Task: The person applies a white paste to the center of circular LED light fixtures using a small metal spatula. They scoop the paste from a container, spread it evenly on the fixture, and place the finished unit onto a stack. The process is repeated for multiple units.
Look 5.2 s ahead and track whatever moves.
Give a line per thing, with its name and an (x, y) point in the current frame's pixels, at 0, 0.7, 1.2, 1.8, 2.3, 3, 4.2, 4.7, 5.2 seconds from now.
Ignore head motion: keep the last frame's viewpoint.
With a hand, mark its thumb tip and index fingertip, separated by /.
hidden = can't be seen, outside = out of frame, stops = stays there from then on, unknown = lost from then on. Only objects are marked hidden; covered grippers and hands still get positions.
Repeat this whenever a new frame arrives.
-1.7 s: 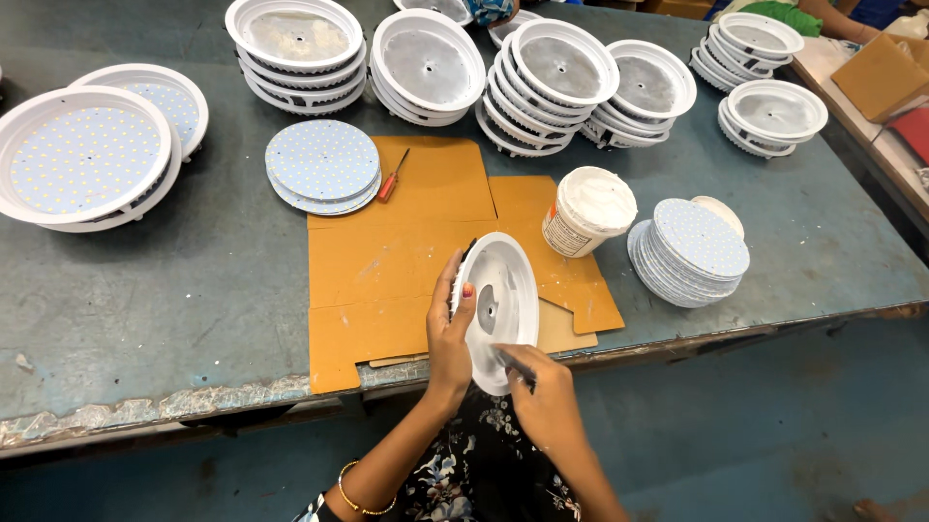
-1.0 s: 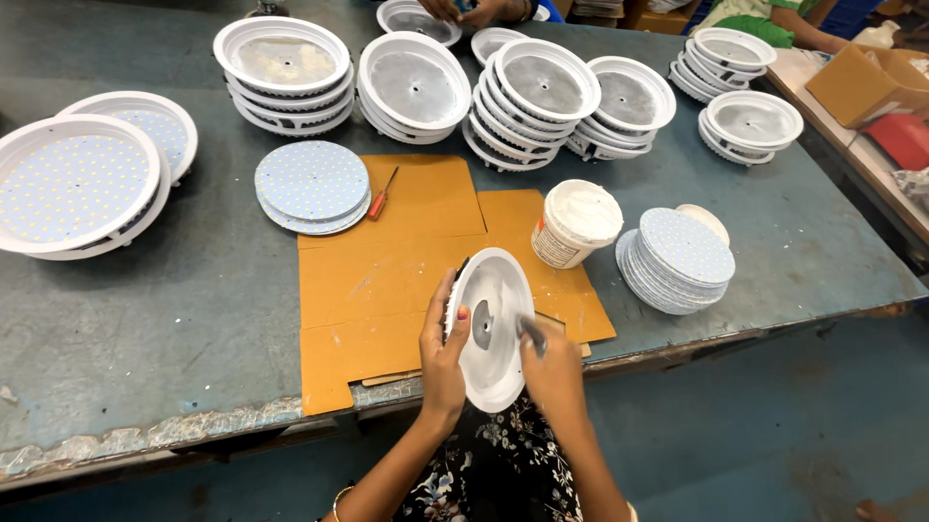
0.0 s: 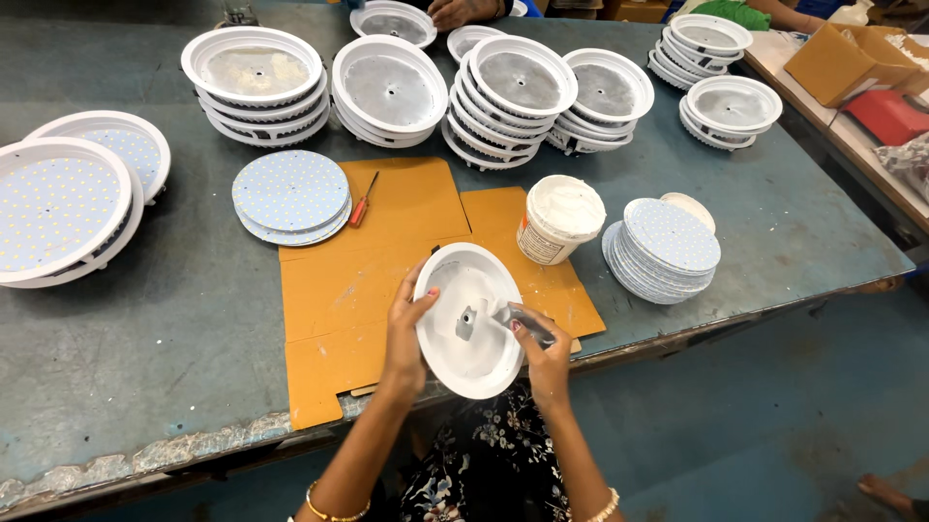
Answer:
small metal spatula: (521, 320) (521, 326) (519, 326) (518, 326) (518, 328) (518, 328) (477, 308) (498, 309) (524, 322)
left hand: (435, 293)/(432, 263) (429, 307)/(446, 261) (428, 317)/(434, 266) (432, 320)/(431, 270) (431, 321)/(430, 272) (432, 320)/(432, 273) (435, 298)/(436, 270) (438, 306)/(435, 270) (447, 318)/(442, 271)
right hand: (509, 327)/(506, 309) (517, 331)/(516, 312) (513, 330)/(513, 313) (512, 331)/(512, 314) (513, 331)/(512, 313) (511, 332)/(511, 314) (486, 313)/(465, 293) (499, 316)/(484, 301) (522, 333)/(505, 313)

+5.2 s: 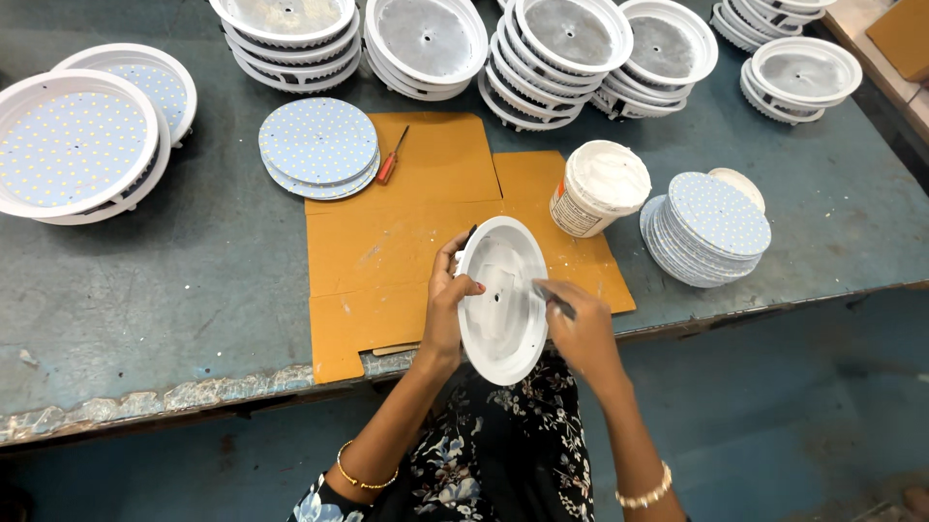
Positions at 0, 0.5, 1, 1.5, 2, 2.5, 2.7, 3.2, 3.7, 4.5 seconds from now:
white round light housing: (501, 299) (511, 307) (507, 301) (502, 303) (497, 295) (480, 277) stops
small metal spatula: (553, 299) (512, 364) (493, 351) (497, 256) (537, 287) (628, 177) (625, 171) (615, 153) (599, 162) (598, 158)
round LED board: (318, 139) (318, 139) (318, 139) (318, 139) (318, 139) (318, 139) (318, 139) (318, 139) (322, 122) (452, 242)
left hand: (475, 287)/(472, 237) (490, 305)/(484, 243) (466, 262)/(473, 237) (460, 256)/(469, 235) (451, 239)/(469, 238) (432, 210)/(433, 214) (391, 142)/(352, 119) (373, 143)/(299, 89) (357, 117)/(284, 65) (363, 187)/(433, 164)
right hand: (550, 310)/(534, 287) (507, 369)/(501, 341) (505, 359)/(477, 327) (503, 269)/(491, 240) (540, 298)/(526, 273) (625, 193)/(618, 177) (624, 181)/(619, 154) (621, 164)/(604, 135) (603, 182)/(587, 149) (591, 159)/(606, 147)

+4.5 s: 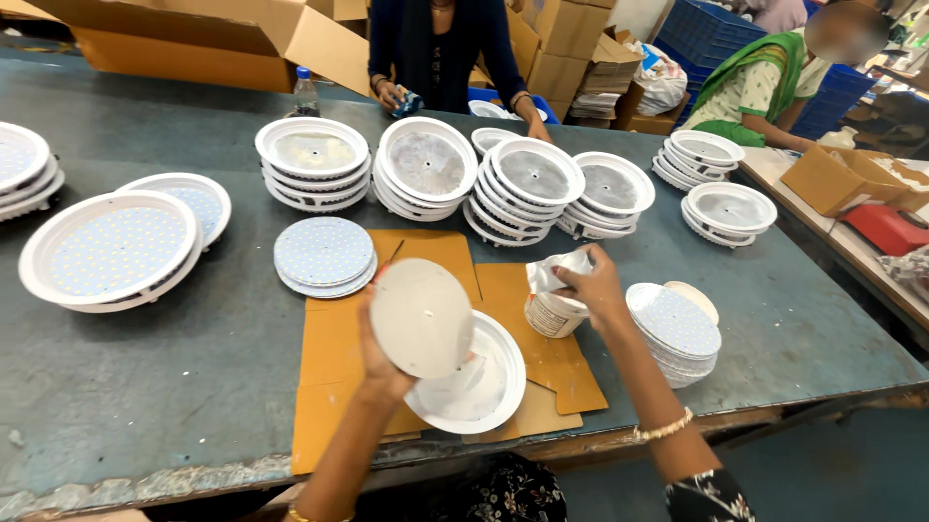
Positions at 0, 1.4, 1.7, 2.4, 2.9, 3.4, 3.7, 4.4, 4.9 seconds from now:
small metal spatula: (560, 268) (458, 367) (487, 353) (481, 357) (441, 419) (483, 382) (473, 400) (513, 355) (478, 413)
round LED board: (422, 318) (427, 374) (423, 376) (435, 392) (436, 381) (421, 374) (436, 365) (457, 364) (457, 359)
left hand: (362, 288)/(421, 272) (398, 357)/(438, 349) (391, 374)/(434, 353) (426, 396)/(444, 342) (404, 362)/(444, 361) (381, 345)/(440, 337) (418, 365)/(441, 333) (446, 379)/(459, 328) (419, 360)/(465, 351)
right hand: (555, 269)/(566, 260) (453, 371)/(440, 344) (478, 355)/(480, 348) (464, 362)/(466, 358) (450, 435)/(424, 403) (486, 392)/(470, 365) (466, 400)/(460, 374) (499, 363)/(500, 347) (479, 416)/(463, 386)

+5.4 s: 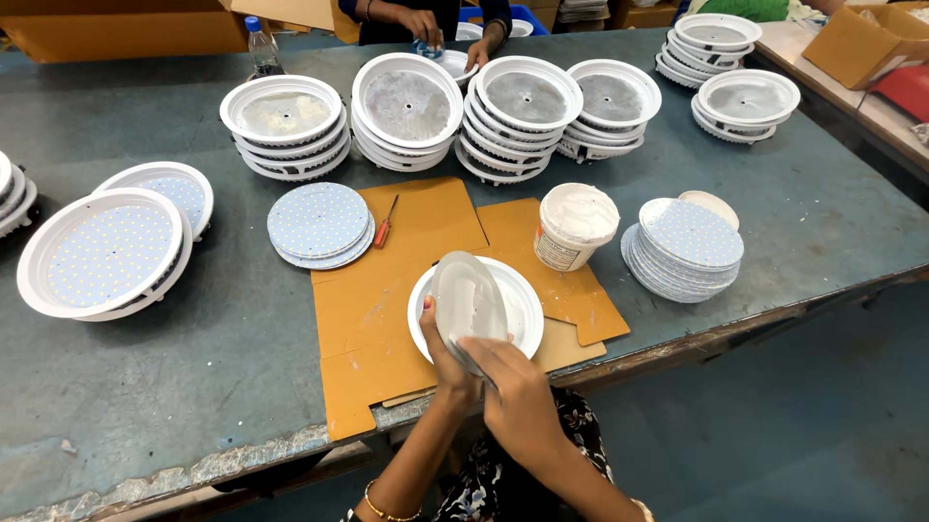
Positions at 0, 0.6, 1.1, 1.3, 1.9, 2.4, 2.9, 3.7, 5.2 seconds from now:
white round light housing: (476, 316) (476, 316) (476, 316) (476, 316) (476, 316) (476, 316) (433, 324) outside hidden
small metal spatula: (475, 361) (473, 369) (488, 303) (504, 358) (475, 355) (576, 301) (579, 301) (569, 299) (572, 297)
round LED board: (469, 310) (470, 307) (459, 311) (448, 317) (428, 296) (477, 321) (435, 325) outside hidden
left hand: (426, 309)/(464, 291) (424, 303)/(465, 286) (403, 285)/(454, 270) (389, 288)/(439, 270) (371, 296)/(407, 267) (493, 339)/(476, 283) (376, 340)/(381, 332) outside (388, 118)/(359, 118)
right hand: (493, 373)/(467, 337) (491, 370)/(462, 336) (513, 312)/(484, 289) (522, 362)/(488, 336) (495, 385)/(478, 349) (581, 300)/(576, 295) (582, 300)/(574, 294) (571, 295)/(569, 293) (577, 294)/(570, 289)

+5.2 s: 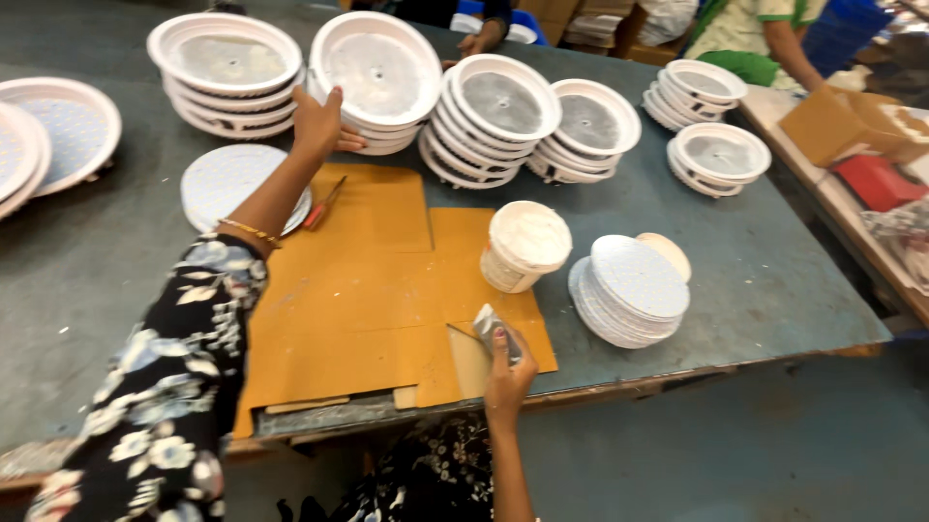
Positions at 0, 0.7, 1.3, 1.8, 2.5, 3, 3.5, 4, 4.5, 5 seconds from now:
small metal spatula: (495, 332) (497, 340) (524, 326) (529, 233) (538, 228) (549, 216) (420, 254) (356, 301) (402, 313) (399, 291)
white round light housing: (374, 70) (380, 103) (354, 309) (353, 304) (337, 307) (332, 308) (331, 310) (327, 314) (308, 340) (319, 365)
left hand: (337, 94)/(306, 85) (321, 109)/(301, 57) (308, 269)/(313, 263) (309, 264)/(324, 243) (300, 262)/(327, 262) (297, 262)/(324, 258) (299, 264)/(327, 261) (297, 270)/(311, 264) (301, 299)/(300, 270) (328, 322)/(322, 294)
right hand: (500, 330)/(496, 323) (502, 337)/(498, 326) (528, 322)/(529, 309) (526, 232)/(525, 226) (537, 229)/(530, 212) (557, 228)/(547, 199) (430, 272)/(420, 239) (375, 343)/(355, 307) (401, 318)/(406, 316) (382, 299)/(393, 300)

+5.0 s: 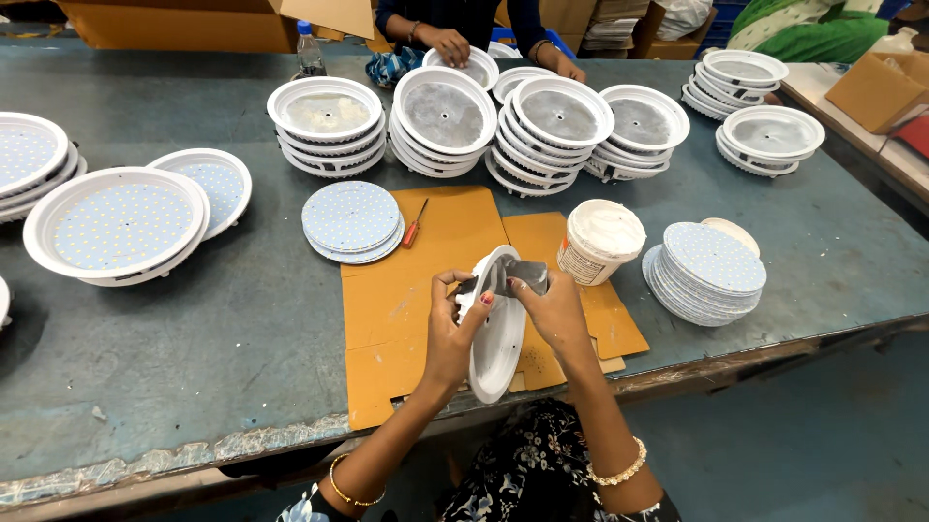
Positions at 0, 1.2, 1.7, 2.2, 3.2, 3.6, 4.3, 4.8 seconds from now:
small metal spatula: (523, 276) (516, 310) (517, 363) (534, 307) (509, 337) (527, 298) (503, 332) (487, 372)
left hand: (485, 297)/(470, 279) (468, 266)/(460, 260) (479, 294)/(466, 280) (482, 313)/(465, 295) (472, 320)/(458, 301) (474, 320)/(463, 303) (451, 289)/(449, 283) (457, 287)/(451, 280)
right hand: (511, 282)/(516, 284) (534, 327)/(512, 301) (512, 370)/(506, 358) (530, 317)/(523, 302) (509, 337)/(508, 320) (518, 293)/(522, 302) (512, 344)/(487, 316) (509, 378)/(489, 350)

